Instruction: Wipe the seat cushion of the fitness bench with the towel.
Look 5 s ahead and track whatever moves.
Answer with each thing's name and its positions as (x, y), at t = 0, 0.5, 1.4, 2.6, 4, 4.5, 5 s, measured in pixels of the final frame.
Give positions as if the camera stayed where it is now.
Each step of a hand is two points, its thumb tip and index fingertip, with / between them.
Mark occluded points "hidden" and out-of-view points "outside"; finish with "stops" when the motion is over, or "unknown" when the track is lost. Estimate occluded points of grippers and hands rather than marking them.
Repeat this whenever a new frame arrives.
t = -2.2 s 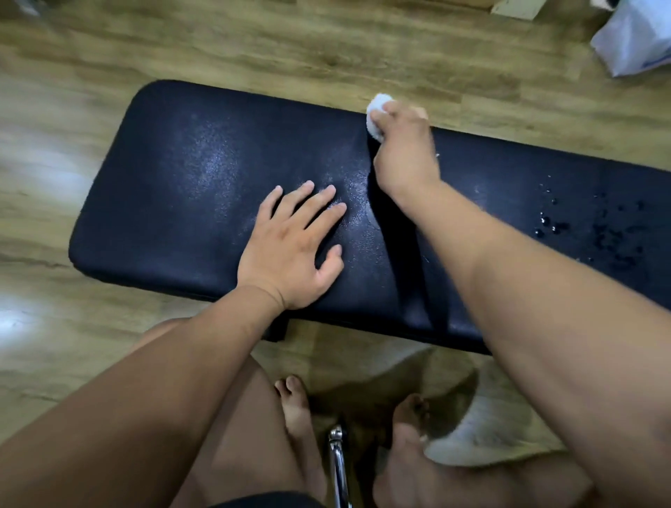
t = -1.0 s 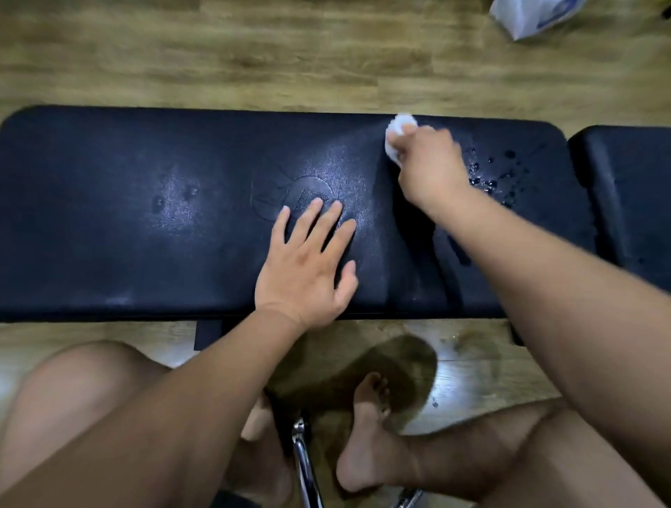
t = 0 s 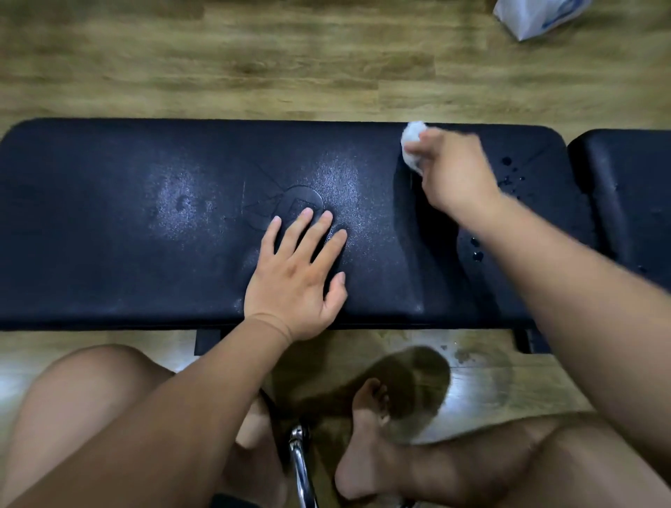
small white towel: (414, 142) (458, 292) (466, 317) (598, 262) (510, 201) (588, 198) (477, 180)
right hand: (440, 168)/(417, 164) (473, 318)/(453, 297) (475, 350)/(460, 322) (600, 291)/(583, 266) (504, 233)/(493, 226) (584, 224)/(570, 224) (481, 213)/(466, 199)

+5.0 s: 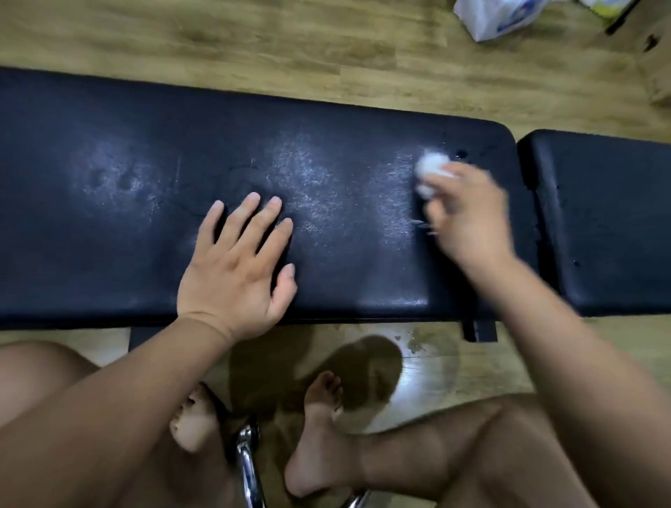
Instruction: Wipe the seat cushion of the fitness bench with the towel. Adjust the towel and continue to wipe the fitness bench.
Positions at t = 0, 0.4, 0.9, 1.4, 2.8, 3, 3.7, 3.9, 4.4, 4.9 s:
small white towel: (432, 171) (362, 145) (510, 136) (484, 118) (333, 470) (318, 479) (478, 327) (498, 272) (461, 193) (477, 189)
left hand: (285, 263)/(276, 220) (283, 264)/(277, 222) (283, 265)/(277, 222) (284, 263)/(277, 222) (295, 443)/(279, 482) (253, 444)/(243, 475) (454, 316)/(439, 272) (471, 264)/(466, 225) (405, 301)/(387, 215) (402, 298)/(386, 215)
right hand: (434, 204)/(421, 189) (364, 181)/(350, 175) (496, 136)/(484, 134) (498, 137)/(478, 135) (354, 463)/(330, 442) (366, 461)/(335, 460) (524, 290)/(531, 300) (535, 248)/(541, 228) (486, 212)/(467, 180) (491, 224)/(483, 206)

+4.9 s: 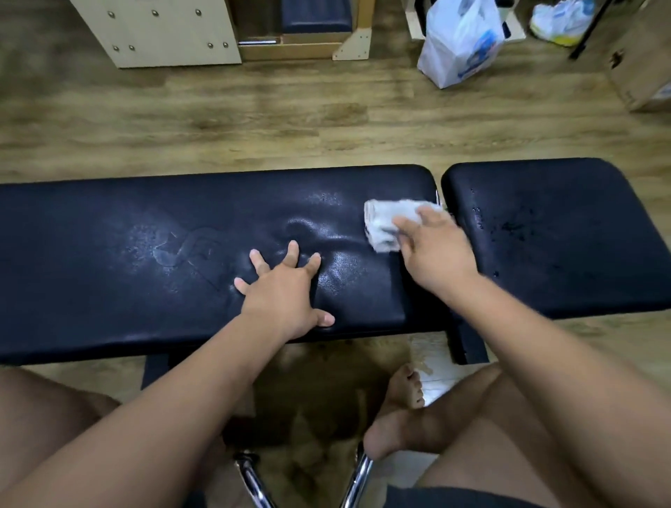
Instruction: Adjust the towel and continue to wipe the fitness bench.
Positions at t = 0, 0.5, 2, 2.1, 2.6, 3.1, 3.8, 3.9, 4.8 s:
small white towel: (393, 221) (378, 193) (375, 318) (382, 302) (386, 184) (353, 262) (318, 300) (317, 303) (260, 287)
left hand: (333, 319)/(318, 251) (331, 318)/(316, 253) (260, 327)/(268, 249) (259, 328)/(269, 249) (260, 329)/(272, 249) (257, 328)/(269, 247) (262, 328)/(265, 252) (258, 328)/(254, 259) (233, 339)/(224, 278)
right hand: (408, 249)/(403, 235) (392, 206)/(383, 188) (390, 346)/(385, 324) (404, 319)/(396, 303) (414, 192)/(406, 192) (373, 267)/(367, 260) (327, 320)/(324, 301) (327, 322)/(322, 302) (265, 317)/(260, 305)

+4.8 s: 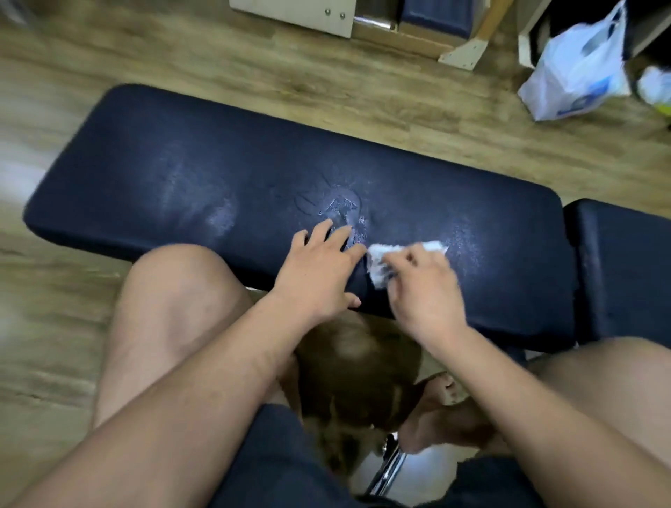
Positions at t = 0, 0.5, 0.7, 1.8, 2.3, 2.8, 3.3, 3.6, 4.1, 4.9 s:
small white towel: (394, 259) (424, 346) (419, 358) (355, 138) (312, 268) (301, 127) (260, 171) (253, 106) (203, 180) (148, 186)
left hand: (360, 300)/(363, 240) (424, 361)/(415, 343) (420, 367)/(411, 356) (280, 294)/(286, 236) (238, 282)/(239, 228) (221, 259)/(215, 202) (201, 252)/(188, 193) (199, 248)/(189, 194) (153, 243)/(145, 191) (106, 230)/(95, 179)
right hand: (394, 289)/(386, 276) (433, 335)/(404, 320) (449, 323)/(405, 326) (365, 152)/(364, 146) (308, 295)/(301, 284) (306, 141)/(311, 131) (258, 184)/(266, 161) (256, 122)/(266, 116) (209, 196)/(209, 177) (157, 199)/(153, 179)

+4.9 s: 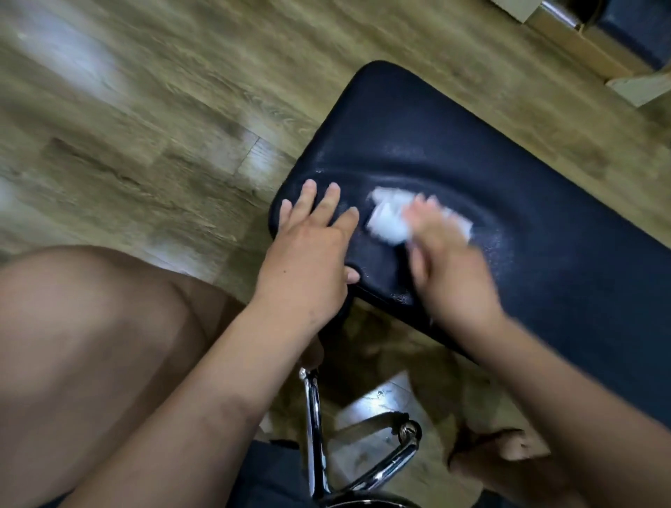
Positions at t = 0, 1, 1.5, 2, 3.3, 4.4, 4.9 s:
small white towel: (402, 215) (316, 145) (337, 197) (464, 120) outside (296, 210) outside
left hand: (355, 263)/(355, 194) (318, 227)/(298, 199) (309, 208)/(329, 162) (420, 283)/(410, 231) (498, 335)/(502, 284) (337, 246)/(315, 224) (583, 486)/(582, 440)
right hand: (414, 239)/(406, 206) (337, 162)/(326, 140) (307, 231)/(296, 207) (479, 140)/(475, 136) outside (326, 240)/(317, 190) outside

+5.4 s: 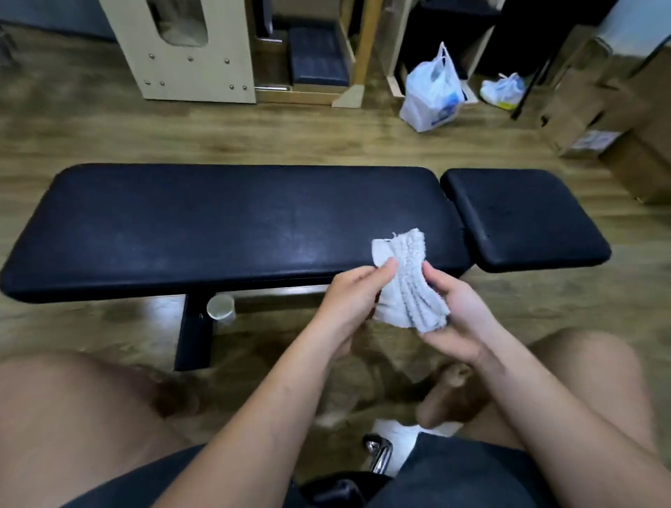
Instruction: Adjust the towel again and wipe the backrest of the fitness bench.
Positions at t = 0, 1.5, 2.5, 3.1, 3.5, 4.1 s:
small white towel: (407, 281) (550, 239) (553, 258) (526, 232) (538, 236) (545, 225)
left hand: (395, 265)/(403, 278) (562, 237)/(561, 222) (567, 240)/(549, 249) (459, 219)/(463, 226) (489, 219)/(486, 214) (554, 225)/(552, 195)
right hand: (421, 263)/(385, 269) (553, 217)/(543, 227) (563, 238)/(551, 241) (595, 211)/(596, 210) (579, 201)/(571, 212) (554, 211)/(544, 194)

